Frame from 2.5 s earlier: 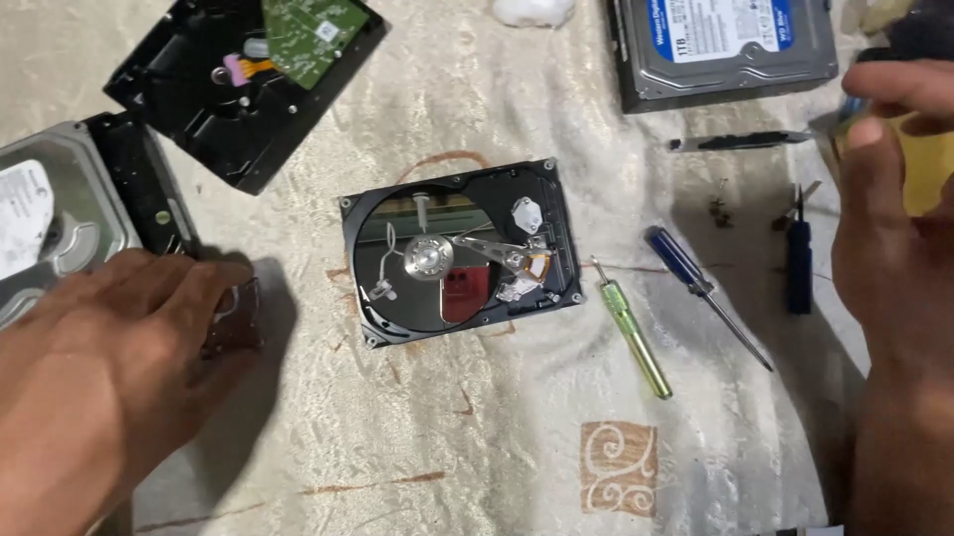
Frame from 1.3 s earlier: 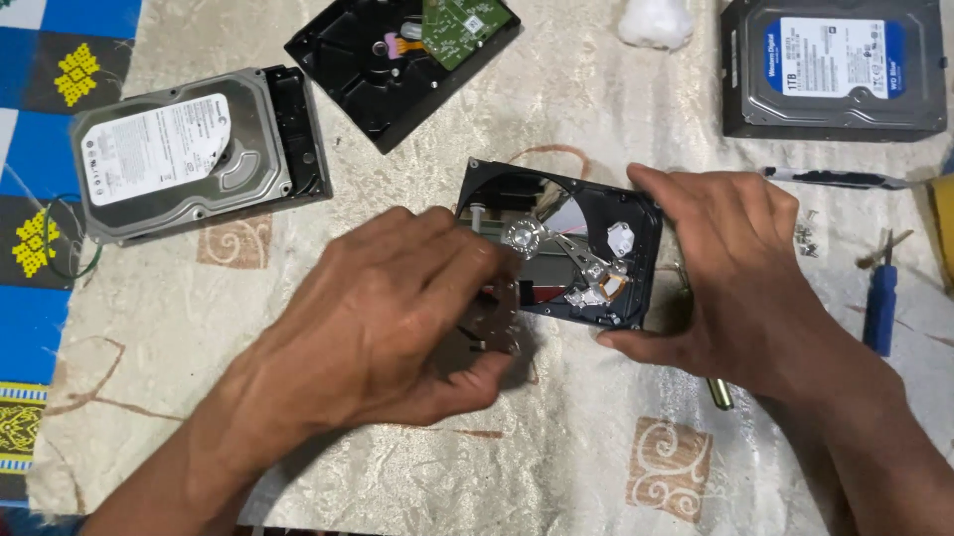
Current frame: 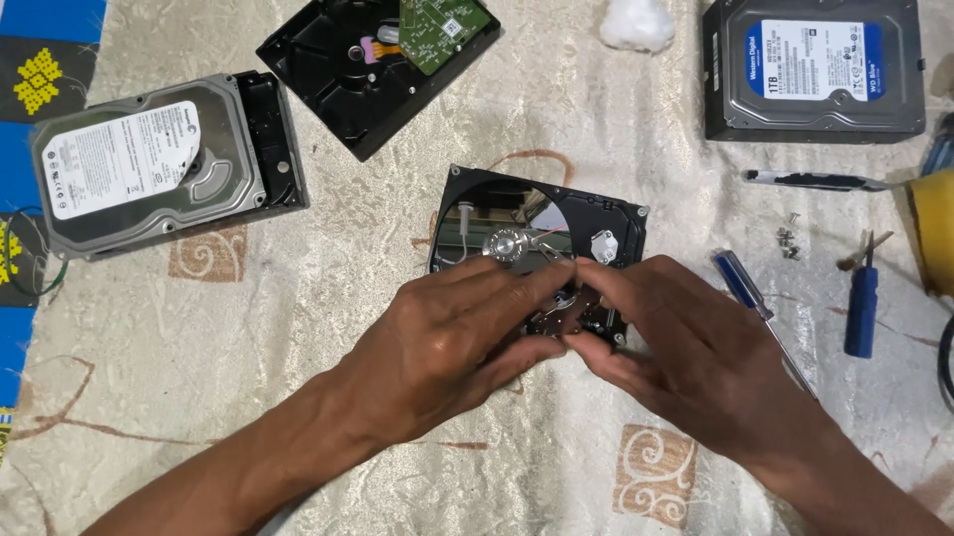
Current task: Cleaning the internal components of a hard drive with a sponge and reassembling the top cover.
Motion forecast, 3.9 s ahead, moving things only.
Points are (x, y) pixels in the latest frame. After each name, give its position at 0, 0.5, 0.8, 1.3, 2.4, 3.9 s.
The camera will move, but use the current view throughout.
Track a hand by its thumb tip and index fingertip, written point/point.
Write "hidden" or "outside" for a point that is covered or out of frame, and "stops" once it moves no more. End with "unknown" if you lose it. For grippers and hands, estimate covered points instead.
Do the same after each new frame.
curved silver magnet plate: (566, 313) (570, 316) (593, 299) (588, 311) (596, 310) (587, 305)
left hand: (565, 350)/(566, 264) (537, 332)/(541, 305) (512, 283)/(533, 258) (556, 313)/(555, 291) (574, 315)/(577, 283) (524, 332)/(548, 283)
right hand: (569, 339)/(580, 268) (572, 345)/(583, 272) (589, 331)/(611, 260) (610, 350)/(601, 266) (615, 285)/(611, 256) (640, 279)/(624, 261)

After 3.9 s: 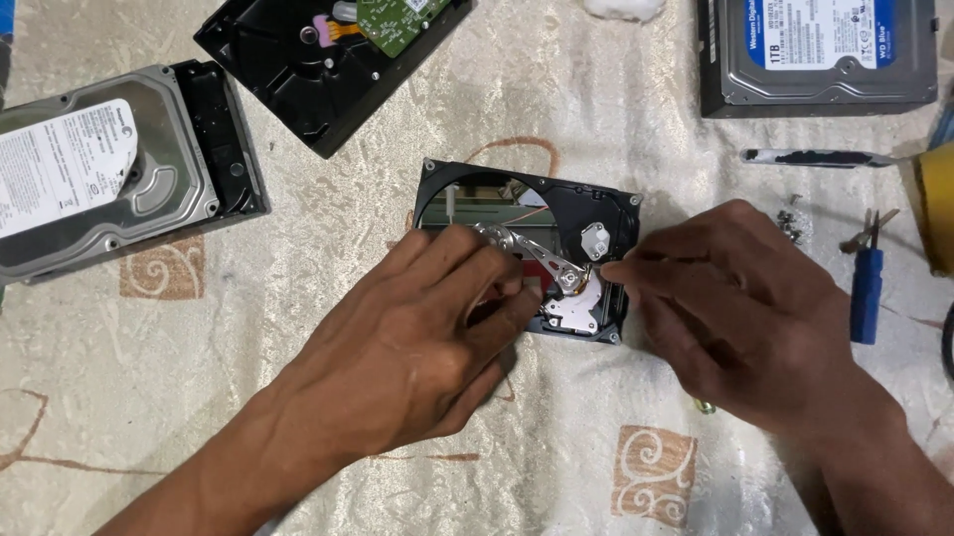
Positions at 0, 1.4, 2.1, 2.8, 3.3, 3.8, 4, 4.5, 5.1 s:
long screwdriver with translucent blue handle: (756, 285) (756, 285) (756, 285) (789, 296) outside outside outside outside outside
left hand: (512, 344)/(535, 290) (572, 335)/(558, 348) (559, 370)/(618, 346) (562, 353)/(588, 314) (565, 339)/(590, 305) (830, 151)/(852, 171) (775, 152)/(807, 169) (830, 228)/(786, 238) (834, 240)/(799, 237)
right hand: (635, 283)/(617, 264) (658, 290)/(610, 244) (875, 199)/(840, 173) (721, 302)/(741, 267) outside outside outside outside outside

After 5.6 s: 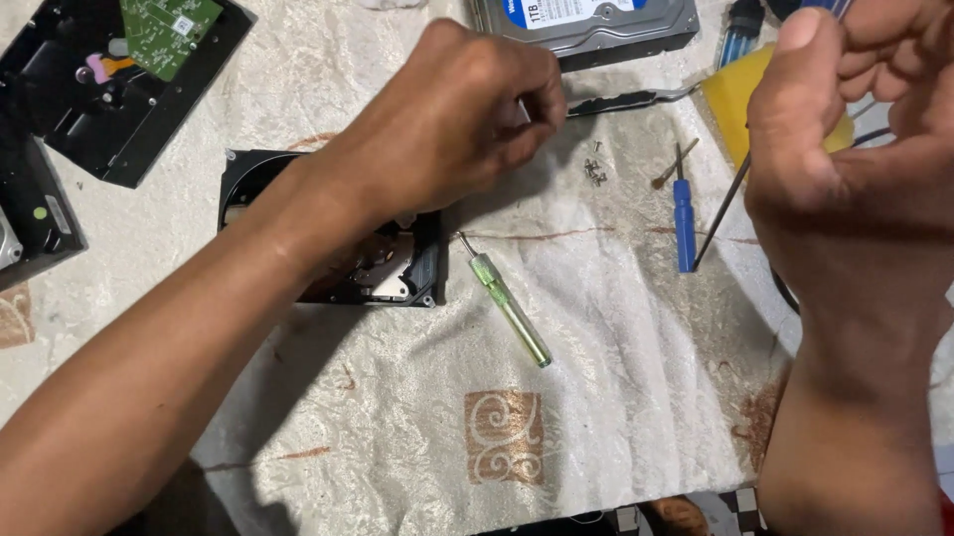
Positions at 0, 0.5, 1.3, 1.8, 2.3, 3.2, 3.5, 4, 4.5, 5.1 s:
long screwdriver with translucent blue handle: (766, 119) (763, 109) (626, 245) (578, 262) (584, 268) (584, 268) (584, 268) (584, 268) (584, 268) hidden
tiny metal screw: hidden hidden hidden hidden hidden (606, 129) (621, 109) (574, 114) (492, 200) (380, 280)
left hand: (532, 132)/(550, 135) (583, 126)/(587, 129) (527, 499)/(526, 484) unknown
right hand: (823, 22)/(830, 42) (816, 19)/(833, 31) (587, 239)/(578, 178) (560, 238)/(562, 194) (624, 126)/(614, 103) (614, 132)/(622, 121) (620, 103)/(639, 109) (603, 85)/(588, 115) (487, 187)/(505, 186) (407, 293)/(372, 266)

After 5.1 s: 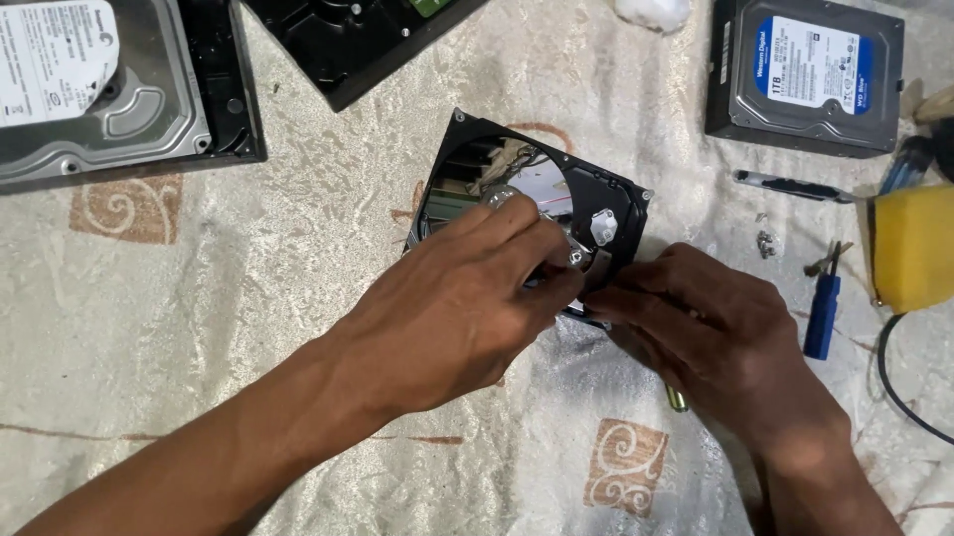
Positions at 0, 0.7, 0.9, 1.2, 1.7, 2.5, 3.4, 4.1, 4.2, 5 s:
long screwdriver with translucent blue handle: hidden hidden hidden (732, 328) (801, 312) (688, 327) (671, 361) (685, 333) (684, 332) (662, 311)
tiny metal screw: (583, 304) (586, 309) hidden hidden hidden (593, 309) (590, 311) (594, 313) stops
left hand: (534, 300)/(571, 275) (546, 297)/(565, 286) (552, 318)/(597, 301) (569, 332)/(599, 302) (567, 321)/(589, 300) (560, 330)/(580, 299) (551, 326)/(570, 310) (550, 325)/(573, 310) (547, 327)/(576, 309) (523, 326)/(547, 319)
right hand: (598, 322)/(592, 291) (645, 312)/(648, 289) (713, 271)/(721, 271) (718, 327)/(730, 288) (843, 323)/(854, 279) (735, 336)/(768, 314) (705, 392)/(711, 367) (720, 358)/(740, 327) (708, 360)/(755, 320) (683, 321)/(676, 286)

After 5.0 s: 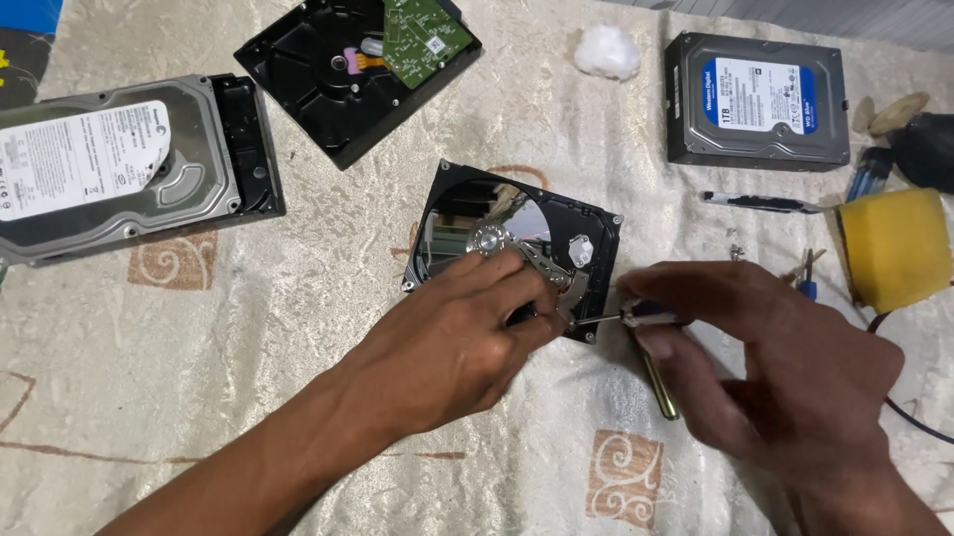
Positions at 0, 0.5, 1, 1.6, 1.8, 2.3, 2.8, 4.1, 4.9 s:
open hard drive with exposed platter: (514, 250) (514, 250) (514, 250) (527, 255) (520, 249) (490, 231) (482, 229) stops
long screwdriver with translucent blue handle: (632, 314) (651, 350) (624, 324) (632, 323) (635, 321) (621, 269) (608, 266) (602, 272) (595, 286)
tiny metal screw: (574, 323) hidden hidden (576, 328) (579, 319) (563, 287) hidden hidden hidden
left hand: (520, 340)/(540, 332) (531, 344)/(553, 320) (614, 332)/(610, 310) (526, 338)/(579, 181) (543, 331)/(568, 173) (521, 321)/(520, 159) (614, 280)/(607, 265) (603, 291)/(606, 266) (547, 284)/(544, 286)
right hand: (647, 320)/(639, 290) (613, 320)/(699, 352) (589, 350)/(679, 330) (614, 340)/(618, 293) (614, 327)/(620, 278) (569, 273)/(657, 239) (592, 304)/(668, 185) (630, 304)/(619, 248) (584, 293)/(580, 287)

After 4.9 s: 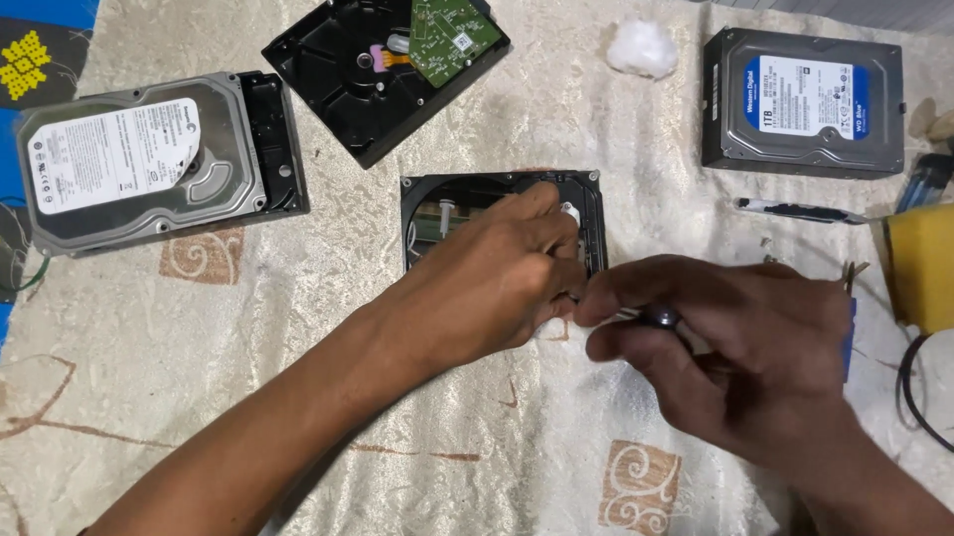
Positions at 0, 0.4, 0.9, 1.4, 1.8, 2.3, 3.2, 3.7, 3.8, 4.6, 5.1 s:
long screwdriver with translucent blue handle: (619, 310) (607, 313) (623, 296) (629, 299) (629, 288) (777, 269) (680, 332) (701, 345) (709, 340) (710, 329) (758, 317)
left hand: (568, 298)/(565, 302) (580, 319)/(588, 290) (569, 289)/(584, 288) (554, 277)/(571, 295) (549, 284)/(582, 284) (580, 284)/(592, 256) (508, 222)/(509, 200) (492, 204)/(487, 180) (491, 195)/(487, 175) (494, 193)/(492, 180) (474, 140)/(473, 162)
right hand: (607, 326)/(603, 317) (633, 362)/(602, 367) (654, 322)/(647, 349) (624, 310)/(587, 303) (656, 277)/(636, 307) (906, 294)/(794, 218) (590, 335)/(579, 294) (605, 345)/(605, 318) (616, 360)/(608, 304) (608, 340)/(605, 288) (661, 310)/(658, 262)

